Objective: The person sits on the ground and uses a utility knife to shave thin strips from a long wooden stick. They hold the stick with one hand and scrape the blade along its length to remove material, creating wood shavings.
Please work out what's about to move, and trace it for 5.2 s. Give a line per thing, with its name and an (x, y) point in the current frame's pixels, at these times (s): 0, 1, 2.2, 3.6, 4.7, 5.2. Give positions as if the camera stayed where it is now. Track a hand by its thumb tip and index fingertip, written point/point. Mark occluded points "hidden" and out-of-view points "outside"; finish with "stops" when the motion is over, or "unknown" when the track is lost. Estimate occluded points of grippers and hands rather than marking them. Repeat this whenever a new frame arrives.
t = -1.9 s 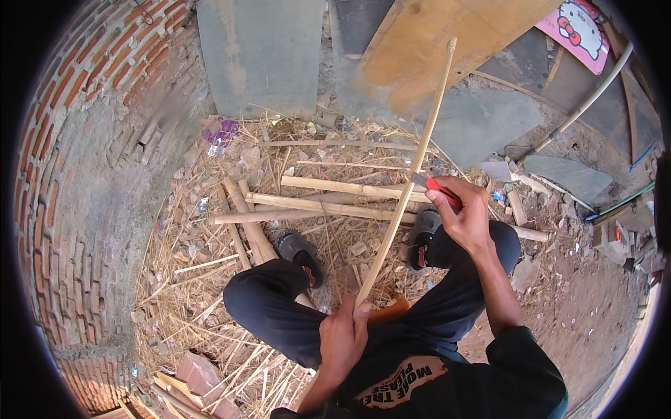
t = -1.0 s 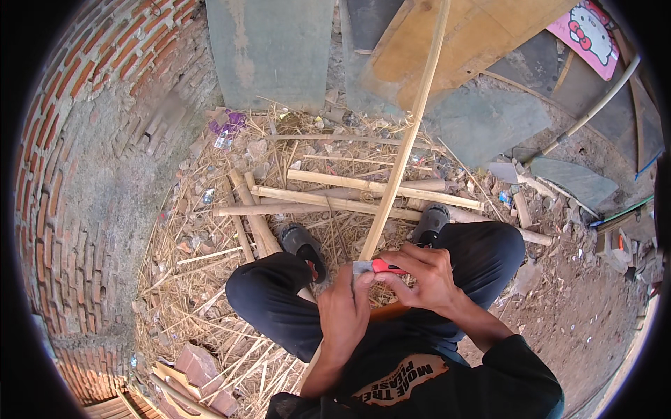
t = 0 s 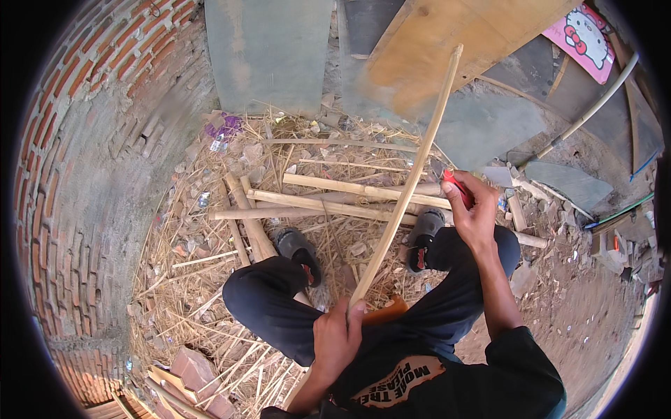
long bamboo strip: (410, 189) (408, 191) (360, 195) (401, 193) (328, 197) (304, 167)
red utility knife: (453, 182) (424, 214) (446, 157) (468, 103) (467, 122) (426, 105)
left hand: (362, 303)/(353, 307) (368, 291)/(354, 280) (330, 300)/(326, 307) (328, 321)/(330, 333) (275, 324)/(284, 335) (288, 281)/(308, 286)
right hand: (436, 189)/(443, 178) (411, 224)/(415, 210) (433, 161)/(434, 153) (474, 67)/(452, 70) (457, 128)/(456, 128) (429, 113)/(426, 118)

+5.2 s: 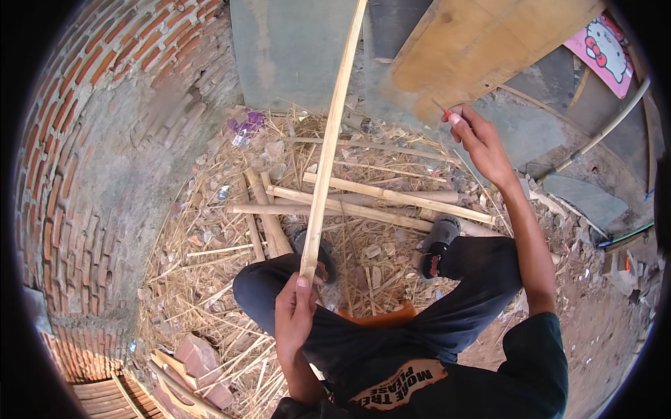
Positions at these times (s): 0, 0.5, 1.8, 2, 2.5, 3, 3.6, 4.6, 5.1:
long bamboo strip: (325, 168) (393, 167) (433, 178) (411, 177) (411, 183) (417, 187) (424, 188) (414, 189) (414, 190)
red utility knife: (448, 113) (384, 258) (469, 184) (419, 243) (386, 271) (394, 262) (420, 233) (390, 279) (392, 275)
left hand: (301, 277)/(320, 283) (358, 280)/(357, 281) (371, 303)/(362, 304) (366, 291)/(360, 294) (373, 285)/(361, 283) (373, 287)/(360, 276) (367, 298)/(359, 293) (375, 289)/(359, 284) (376, 286)/(360, 287)
right hand: (450, 121)/(447, 126) (380, 273)/(382, 249) (455, 192)/(460, 182) (410, 251)/(418, 233) (382, 282)/(386, 261) (390, 271)/(394, 253) (418, 235)/(424, 219) (385, 291)/(388, 271) (389, 283)/(392, 266)

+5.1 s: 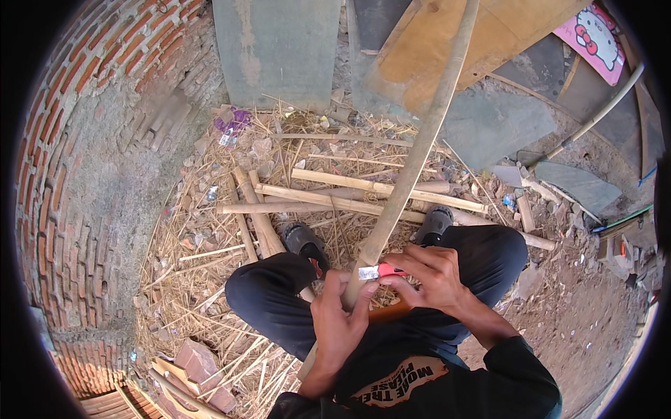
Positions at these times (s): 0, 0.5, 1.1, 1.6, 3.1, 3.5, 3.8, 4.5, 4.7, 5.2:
long bamboo strip: (406, 181) (412, 183) (418, 187) (414, 184) (425, 196) (412, 184) (410, 185) (422, 193) stops
red utility knife: (387, 270) (460, 194) (388, 272) (391, 273) (440, 208) (395, 269) (389, 269) (431, 228) (447, 208) (462, 184)
left hand: (371, 282)/(355, 284) (361, 296)/(353, 299) (367, 290)/(359, 284) (376, 289)/(362, 287) (373, 282)/(361, 276) (390, 284)/(367, 272) (386, 280)/(367, 271) (378, 286)/(367, 284) (378, 294)/(366, 297) (368, 299)/(358, 304)
right hand: (384, 279)/(387, 261) (450, 201)/(452, 195) (381, 283)/(385, 264) (384, 285)/(387, 265) (409, 215)/(404, 200) (389, 281)/(391, 260) (386, 280)/(388, 259) (417, 238)/(425, 218) (435, 217)/(441, 197) (452, 192)/(458, 176)

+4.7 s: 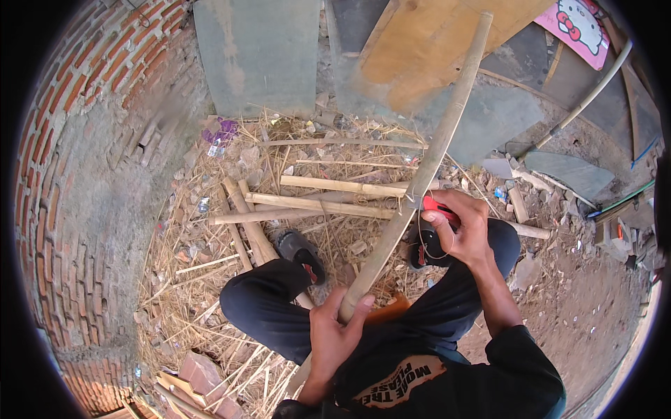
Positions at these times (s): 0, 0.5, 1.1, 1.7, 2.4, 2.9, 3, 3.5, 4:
long bamboo strip: (413, 196) (410, 196) (391, 185) (357, 175) (368, 175) (383, 179) (380, 179) (384, 181) (386, 179)
red utility knife: (433, 206) (448, 181) (476, 132) (360, 268) (356, 273) (380, 249) (380, 246) (398, 219) (421, 157)
left hand: (370, 296)/(358, 300) (361, 301)/(351, 307) (334, 307)/(335, 321) (341, 286)/(348, 285) (348, 277)/(350, 275) (354, 277)/(350, 276) (355, 281)/(349, 281) (349, 291)/(347, 294) (346, 303)/(343, 304)
right hand: (422, 216)/(427, 196) (437, 190)/(443, 173) (465, 131)/(468, 123) (358, 282)/(359, 260) (356, 287)/(356, 267) (372, 265)/(375, 246) (375, 259)/(379, 240) (392, 231)/(395, 211) (412, 165)/(417, 153)

